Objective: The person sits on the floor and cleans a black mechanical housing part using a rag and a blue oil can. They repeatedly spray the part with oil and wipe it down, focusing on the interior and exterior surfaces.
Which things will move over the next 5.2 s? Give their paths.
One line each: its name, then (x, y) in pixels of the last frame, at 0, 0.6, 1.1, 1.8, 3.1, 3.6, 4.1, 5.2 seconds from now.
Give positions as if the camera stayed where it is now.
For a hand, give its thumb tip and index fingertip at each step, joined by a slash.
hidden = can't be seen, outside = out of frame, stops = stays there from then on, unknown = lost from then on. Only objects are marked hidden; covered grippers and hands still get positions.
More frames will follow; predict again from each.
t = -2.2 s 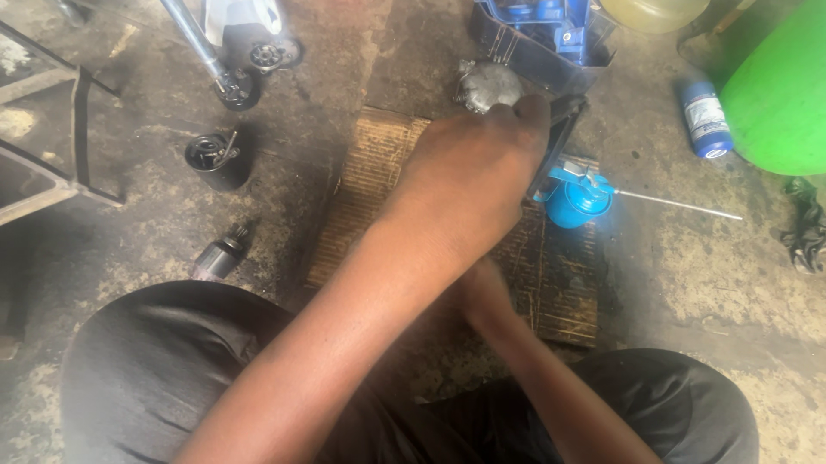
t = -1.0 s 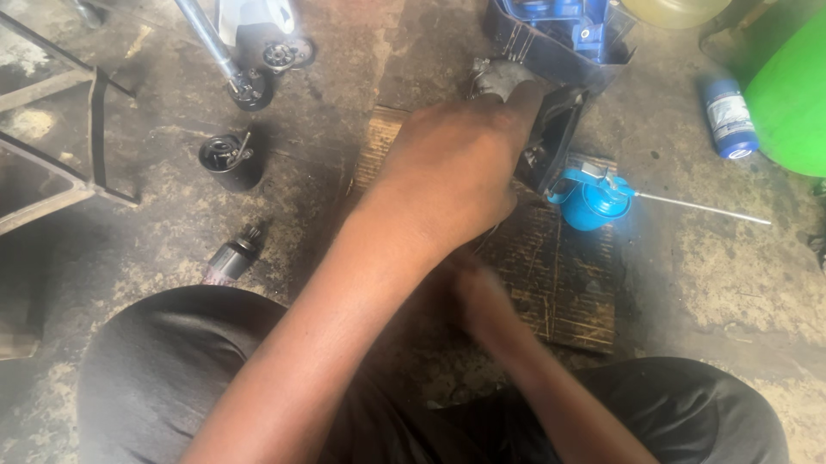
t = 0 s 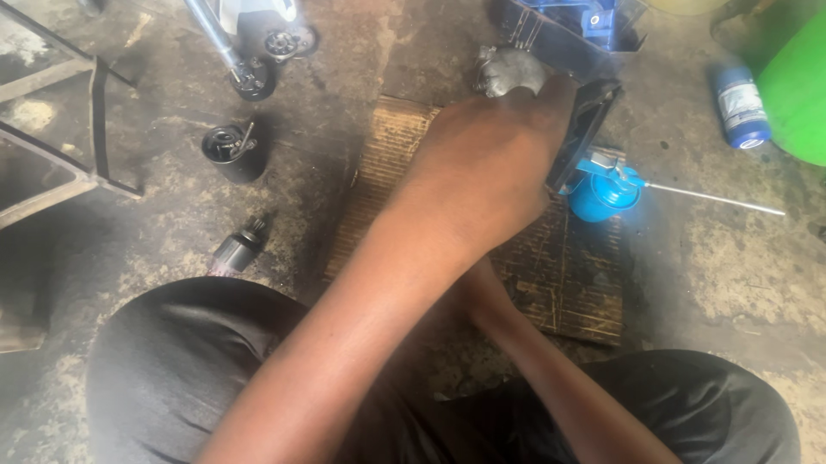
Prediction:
black metal housing cover: (578, 139) (571, 138) (546, 124) (562, 126) (571, 140) (569, 127) (589, 119) (582, 119)
left hand: (520, 161)/(544, 94) (507, 158)/(544, 66) (493, 142)/(517, 82) (501, 142)/(520, 98) (511, 168)/(544, 83) (503, 153)/(536, 78) (528, 151)/(548, 103) (519, 145)/(543, 90)
right hand: (447, 255)/(441, 248) (438, 255)/(437, 247) (450, 279)/(429, 263) (458, 261)/(437, 255) (456, 269)/(449, 258) (460, 278)/(450, 259) (443, 258)/(446, 245) (453, 271)/(449, 262)

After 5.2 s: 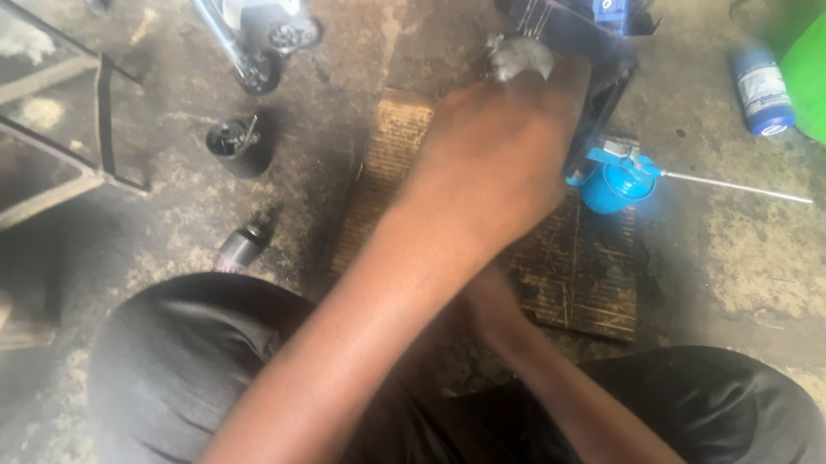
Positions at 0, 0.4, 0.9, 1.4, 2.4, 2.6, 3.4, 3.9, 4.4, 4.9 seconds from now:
black metal housing cover: (596, 116) (574, 122) (575, 131) (591, 126) (590, 128) (586, 125) (582, 128) (566, 131) (584, 136) (556, 116)
left hand: (530, 143)/(555, 86) (507, 145)/(539, 70) (511, 161)/(541, 77) (521, 155)/(552, 92) (517, 159)/(551, 74) (509, 155)/(545, 83) (525, 155)/(544, 89) (503, 150)/(531, 82) (509, 167)/(551, 81) (491, 134)/(519, 66)
right hand: (462, 272)/(459, 263) (471, 291)/(454, 277) (467, 269)/(454, 258) (454, 267)/(448, 261) (433, 280)/(437, 273) (452, 276)/(449, 271) (453, 284)/(442, 273) (505, 244)/(498, 223) (484, 249)/(484, 238) (500, 252)/(500, 236)

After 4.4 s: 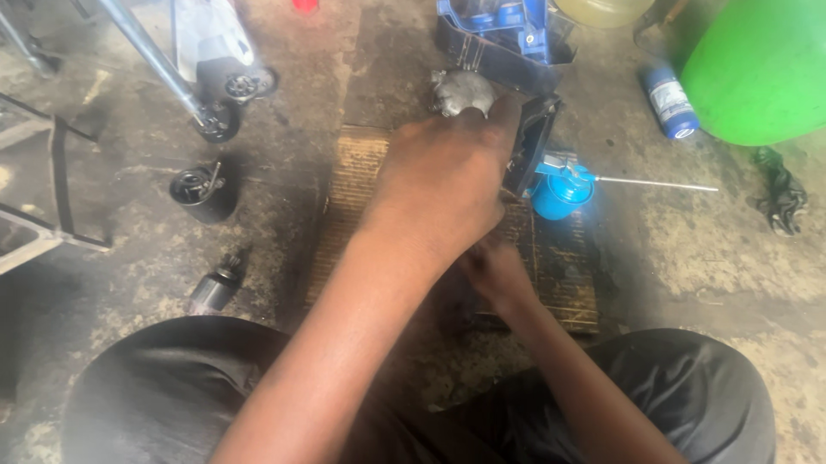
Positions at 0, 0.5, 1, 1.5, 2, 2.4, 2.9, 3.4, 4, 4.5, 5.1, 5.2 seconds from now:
black metal housing cover: (529, 150) (503, 135) (513, 134) (532, 139) (523, 150) (526, 147) (556, 148) (534, 148) (542, 149) (547, 152) stops
dark grey rag: (467, 304) (476, 308) (480, 310) (484, 312) (487, 313) hidden hidden hidden (483, 303) (470, 310) (483, 302) (482, 304)
left hand: (469, 181)/(496, 106) (450, 154)/(467, 96) (469, 159)/(472, 111) (490, 178)/(496, 118) (487, 191)/(491, 116) (478, 182)/(489, 127) (496, 192)/(524, 131) (479, 175)/(491, 136) (496, 181)/(504, 132) (514, 187)/(510, 142) (497, 186)/(509, 140) (496, 183)/(515, 131)
right hand: (460, 259)/(459, 250) (475, 261)/(473, 246) (462, 273)/(460, 262) (466, 252)/(471, 233) (474, 240)/(475, 221) (436, 287)/(425, 272) (480, 238)/(480, 226) (456, 270)/(455, 266) (483, 251)/(488, 255) (451, 269)/(459, 256) (498, 249)/(501, 248) (489, 269)/(489, 255)

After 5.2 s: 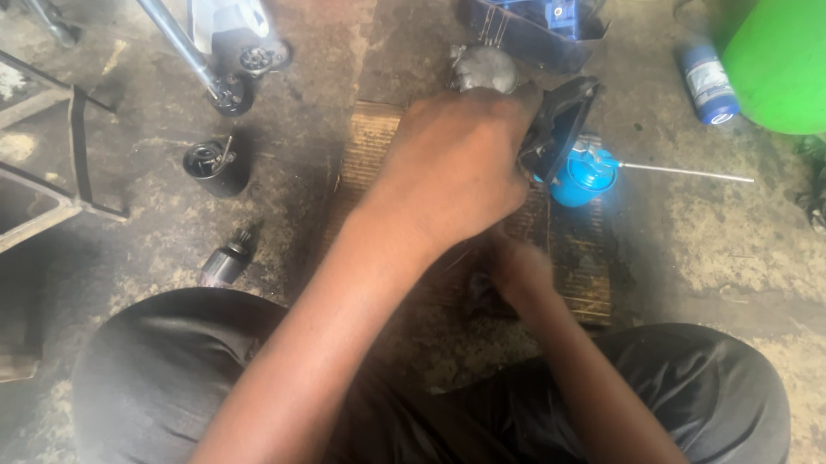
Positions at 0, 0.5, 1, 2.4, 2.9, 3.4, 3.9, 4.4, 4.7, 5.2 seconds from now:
black metal housing cover: (552, 137) (560, 145) (567, 143) (468, 192) (455, 184) (484, 202) (480, 213) (485, 217) (485, 210) (454, 197)
dark grey rag: (485, 291) (483, 299) hidden (480, 193) (483, 213) (496, 190) (484, 227) (486, 212) (484, 238) (503, 251)
left hand: (498, 165)/(519, 110) (506, 176)/(524, 117) (519, 174)/(529, 125) (439, 133)/(446, 120) (433, 115)/(437, 101) (482, 148)/(479, 133) (480, 163)/(467, 142) (483, 173)/(476, 148) (479, 160)/(475, 127) (433, 131)/(438, 91)
right hand: (494, 256)/(494, 243) (493, 265)/(494, 260) (489, 260)/(487, 254) (482, 225)/(491, 176) (504, 211)/(479, 173) (503, 224)/(500, 168) (492, 230)/(494, 180) (503, 217)/(506, 173) (487, 235)/(491, 189) (514, 235)/(506, 209)

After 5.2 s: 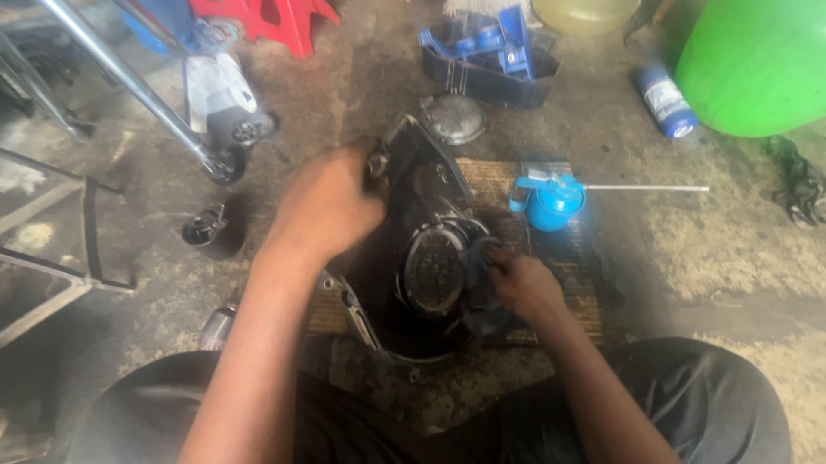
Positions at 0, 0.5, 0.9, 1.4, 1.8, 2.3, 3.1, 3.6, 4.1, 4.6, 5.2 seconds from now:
black metal housing cover: (407, 242) (404, 241) (408, 239) (388, 258) (405, 296) (415, 307) (407, 310) (406, 282) (402, 279) (393, 254) (396, 257)
dark grey rag: (481, 284) (476, 283) (480, 278) (432, 283) (458, 301) (462, 315) (456, 329) (445, 291) (445, 336) (531, 266) (516, 287)
left hand: (379, 187)/(382, 153) (378, 186)/(379, 160) (378, 186)/(380, 182) (383, 190)/(382, 172) (409, 176)/(414, 160) (418, 185)/(421, 182) (410, 190)/(411, 181) (415, 190)/(404, 181) (409, 183)/(397, 176) (393, 181)/(378, 165) (389, 186)/(377, 179)
right hand: (489, 267)/(480, 243) (488, 263)/(478, 245) (495, 270)/(483, 244) (455, 290)/(434, 251) (458, 286)/(452, 258) (461, 285)/(455, 270) (443, 296)/(440, 263) (447, 263)/(436, 234) (440, 309)/(430, 309) (532, 226)/(526, 221) (532, 255)/(560, 255)

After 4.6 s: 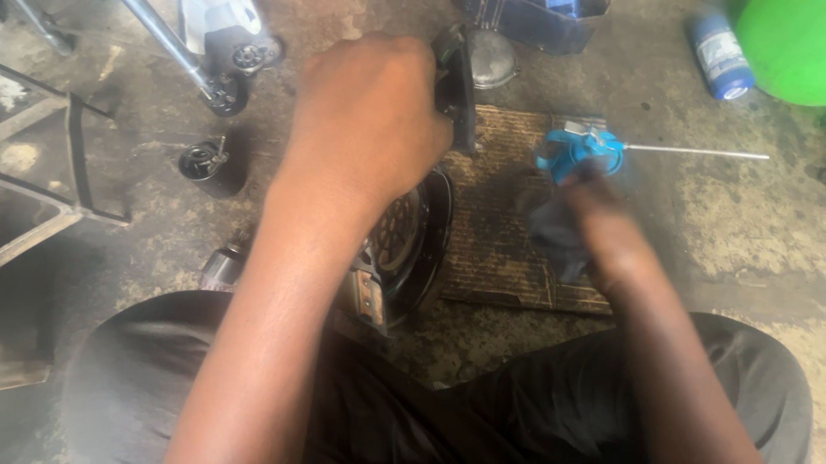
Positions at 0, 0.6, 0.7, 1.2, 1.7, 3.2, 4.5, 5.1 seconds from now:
black metal housing cover: (416, 206) (419, 210) (420, 210) (415, 216) (417, 206) (483, 124) (413, 207) (411, 198)
dark grey rag: (558, 232) (533, 253) (537, 253) (549, 229) (529, 257) hidden hidden hidden
left hand: (423, 119)/(406, 99) (418, 125)/(404, 115) (417, 126)/(405, 118) (418, 139)/(401, 127) (417, 136)/(405, 124) (434, 136)/(438, 115) (422, 145)/(429, 129) (423, 142)/(426, 122)
right hand: (565, 189)/(557, 183) (556, 221)/(585, 223) (560, 228)/(590, 232) (594, 194)/(582, 194) (539, 200)/(527, 194) (425, 213)/(421, 200) (435, 214)/(428, 190) (431, 220)/(415, 204)

